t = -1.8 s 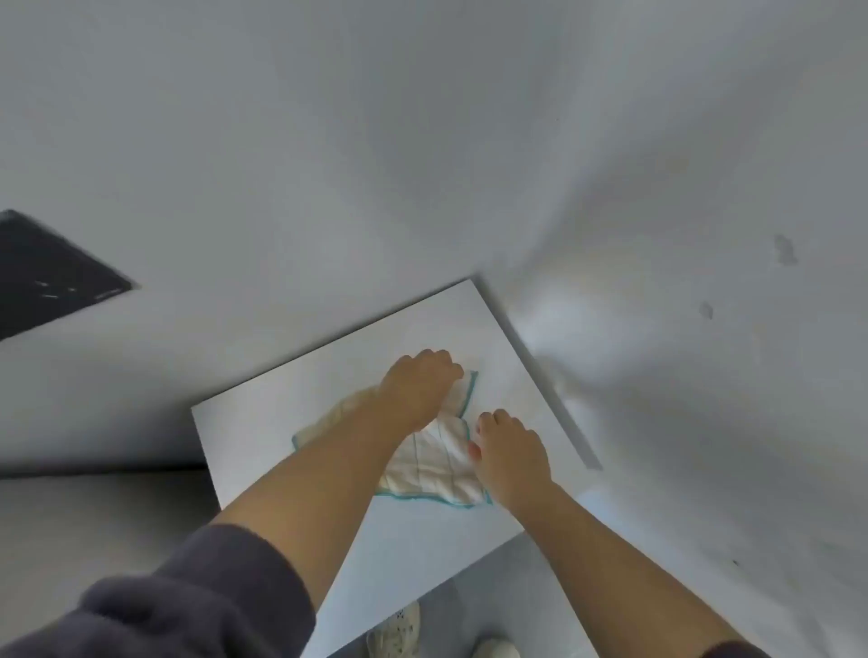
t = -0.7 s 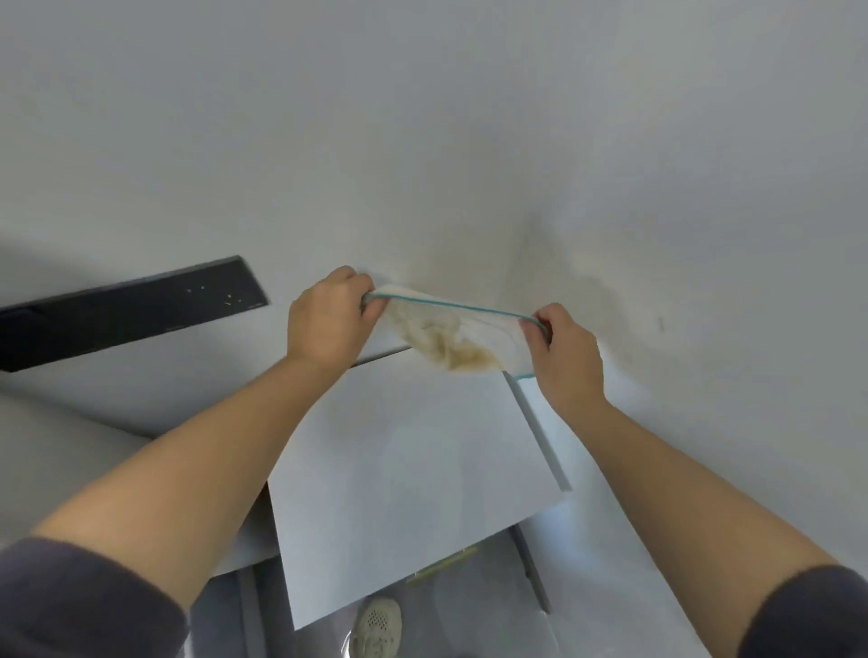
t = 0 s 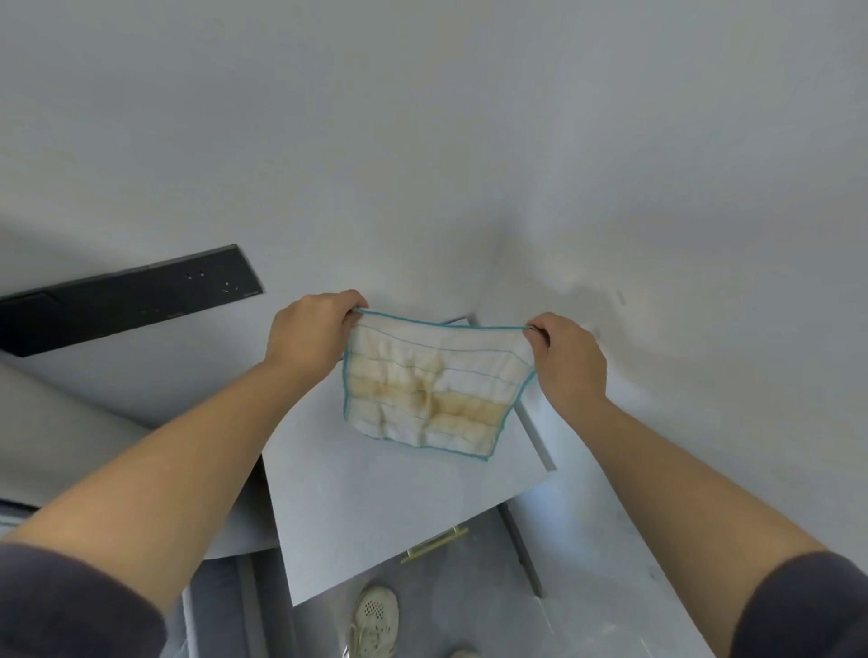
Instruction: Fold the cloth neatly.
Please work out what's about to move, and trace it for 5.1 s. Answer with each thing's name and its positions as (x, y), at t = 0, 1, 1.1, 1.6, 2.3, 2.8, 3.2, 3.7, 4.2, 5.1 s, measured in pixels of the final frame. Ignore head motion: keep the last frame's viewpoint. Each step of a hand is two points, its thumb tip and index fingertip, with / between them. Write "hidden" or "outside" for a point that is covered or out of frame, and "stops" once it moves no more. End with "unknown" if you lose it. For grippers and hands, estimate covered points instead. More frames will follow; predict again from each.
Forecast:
cream cloth with teal trim: (431, 385) (427, 436) (426, 436) (423, 423) (419, 425) (438, 414) (405, 423) (407, 366) (415, 350) (421, 405)
left hand: (350, 304)/(361, 305) (358, 450)/(361, 453) (359, 426)/(358, 437) (357, 386)/(358, 396) (359, 412)/(344, 417) (361, 458)/(352, 459) (355, 443)/(351, 442) (362, 346)/(365, 346) (361, 308)/(372, 306) (377, 411)/(384, 413)
right hand: (537, 325)/(530, 330) (499, 440)/(497, 450) (496, 419)/(492, 428) (485, 383)/(484, 389) (425, 384)/(420, 370) (373, 392)/(369, 382) (378, 386)/(370, 380) (445, 324)/(436, 324) (460, 312)/(453, 311) (466, 423)/(458, 421)

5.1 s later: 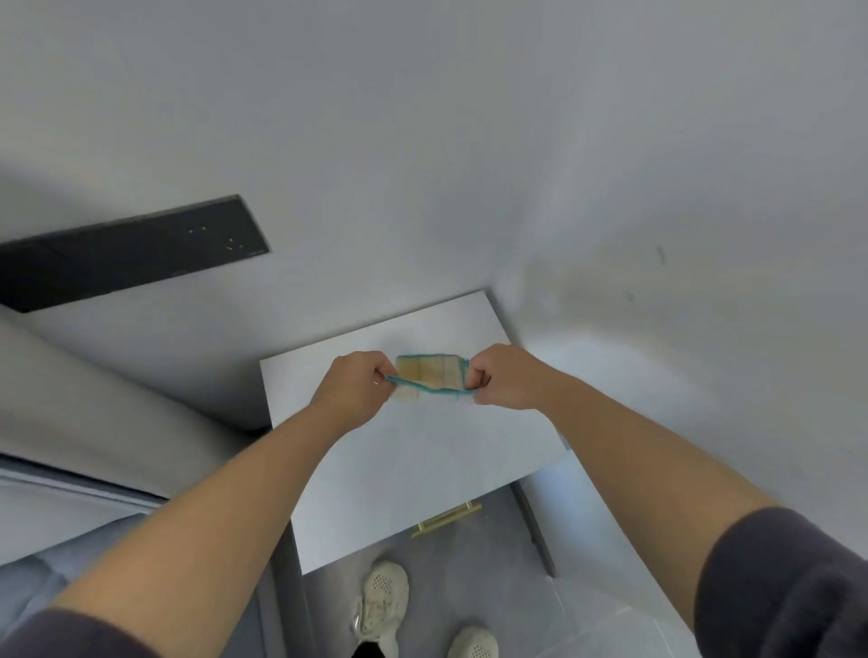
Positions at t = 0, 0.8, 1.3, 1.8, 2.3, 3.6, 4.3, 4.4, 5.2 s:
cream cloth with teal trim: (433, 376) (431, 420) (430, 418) (443, 400) (521, 311) hidden hidden hidden hidden
left hand: (386, 381)/(394, 383) (390, 385)/(392, 387) (396, 385)/(385, 377) (425, 380)/(418, 382) (551, 235)/(552, 228) unknown
right hand: (480, 396)/(472, 394) (464, 382)/(460, 385) (462, 379)/(459, 375) (477, 391)/(472, 382) (554, 323)/(554, 326) unknown

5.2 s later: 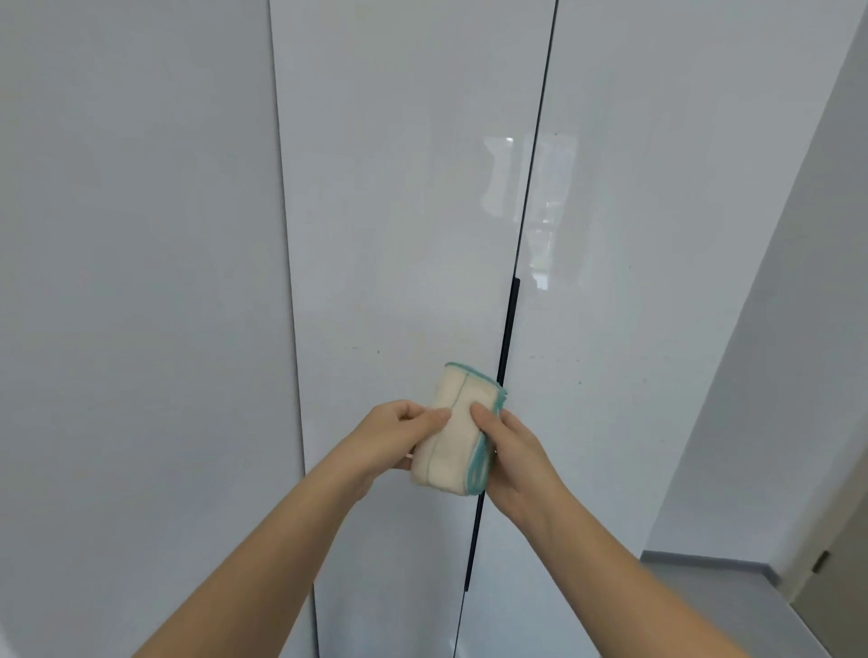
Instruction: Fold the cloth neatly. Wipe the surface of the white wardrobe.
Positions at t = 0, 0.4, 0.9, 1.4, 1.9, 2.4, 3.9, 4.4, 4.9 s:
cream cloth with teal trim: (458, 430) (481, 412) (480, 331) (473, 143) outside outside outside outside outside
left hand: (447, 410)/(439, 425) (465, 370)/(466, 383) (445, 288)/(450, 306) (391, 113)/(379, 80) outside outside outside outside outside
right hand: (470, 409)/(461, 406) (489, 390)/(469, 391) (492, 307)/(476, 302) (485, 121)/(485, 102) outside outside outside outside outside

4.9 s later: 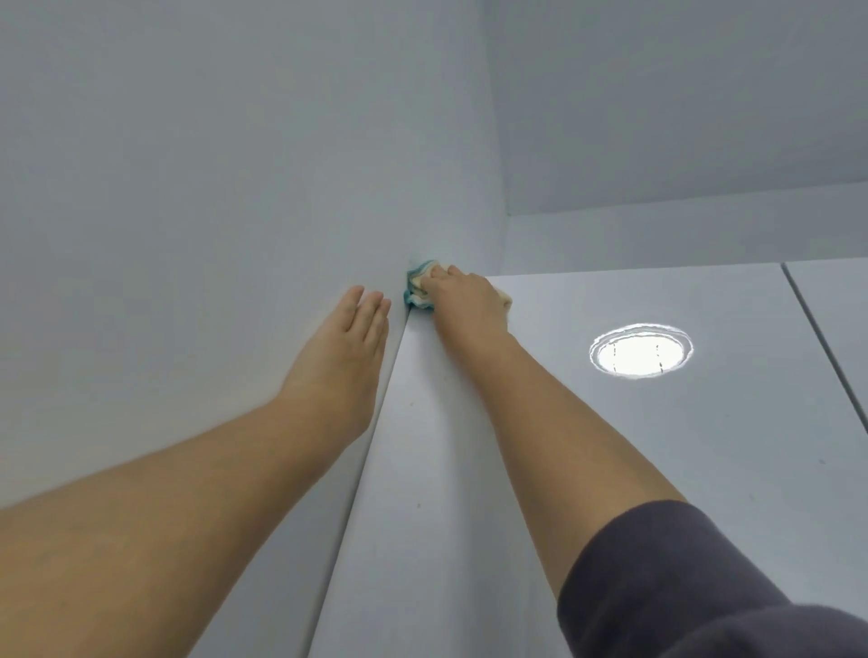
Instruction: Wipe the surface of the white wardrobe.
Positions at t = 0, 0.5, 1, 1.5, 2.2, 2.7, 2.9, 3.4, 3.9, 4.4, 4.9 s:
cream cloth with teal trim: (426, 286) (435, 340) (581, 310) (734, 295) (561, 323) (442, 329) (415, 337) (406, 388) (480, 354) (694, 341) (738, 424)
left hand: (378, 372)/(394, 305) (381, 375)/(395, 308) (378, 376)/(390, 306) (379, 379)/(392, 308) (374, 379)/(391, 314) (374, 382)/(388, 313) (372, 385)/(388, 315) (369, 387)/(385, 317) (372, 390)/(388, 323) (374, 388)/(386, 325) (399, 391)/(429, 341)
right hand: (453, 296)/(431, 288) (459, 344)/(425, 327) (631, 325)/(578, 291) (794, 325)/(747, 274) (595, 341)/(566, 293) (463, 345)/(443, 323) (435, 349)/(412, 327) (434, 403)/(411, 393) (530, 406)/(507, 379) (744, 369)/(703, 323) (789, 468)/(713, 411)

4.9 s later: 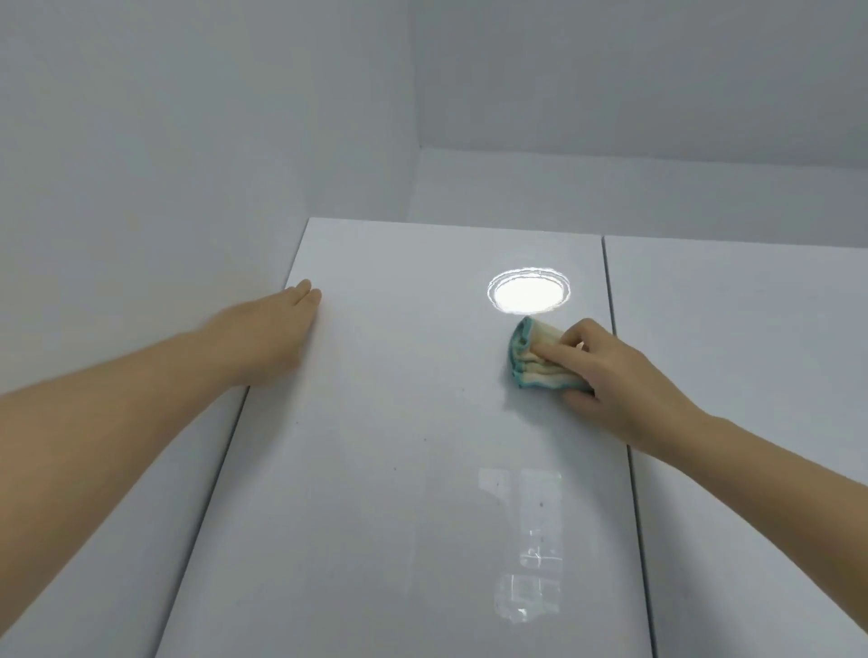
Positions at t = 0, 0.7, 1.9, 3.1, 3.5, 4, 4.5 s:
cream cloth with teal trim: (542, 357) (516, 312) (425, 402) (341, 396) (313, 360) (276, 352) (288, 472)
left hand: (282, 326)/(314, 280) (292, 329)/(311, 288) (348, 329)/(328, 292) (339, 294)/(295, 310) (337, 284)/(294, 290) (340, 271)/(310, 291) (344, 326)/(313, 310)
right hand: (567, 387)/(529, 347) (541, 326)/(509, 297) (434, 418)/(414, 394) (367, 403)/(341, 384) (335, 359)/(311, 341) (310, 344)/(275, 324) (321, 451)/(299, 458)

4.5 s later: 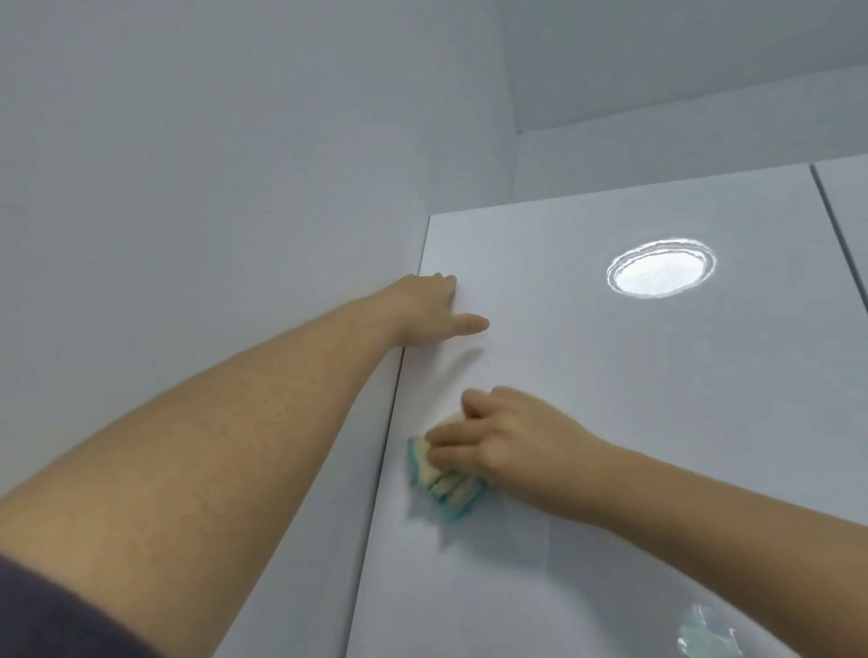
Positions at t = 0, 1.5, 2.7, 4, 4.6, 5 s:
cream cloth with teal trim: (446, 476) (685, 562) (787, 421) (581, 540) outside (439, 505)
left hand: (484, 319)/(448, 307) (536, 401)/(491, 317) (542, 411)/(489, 315) (515, 406)/(492, 315) (502, 406)/(491, 315) (497, 405)/(493, 316)
right hand: (476, 454)/(455, 462) (740, 548)/(672, 543) (820, 431)/(773, 396) (622, 558)/(579, 519) (521, 628)/(492, 637) (500, 515)/(464, 495)

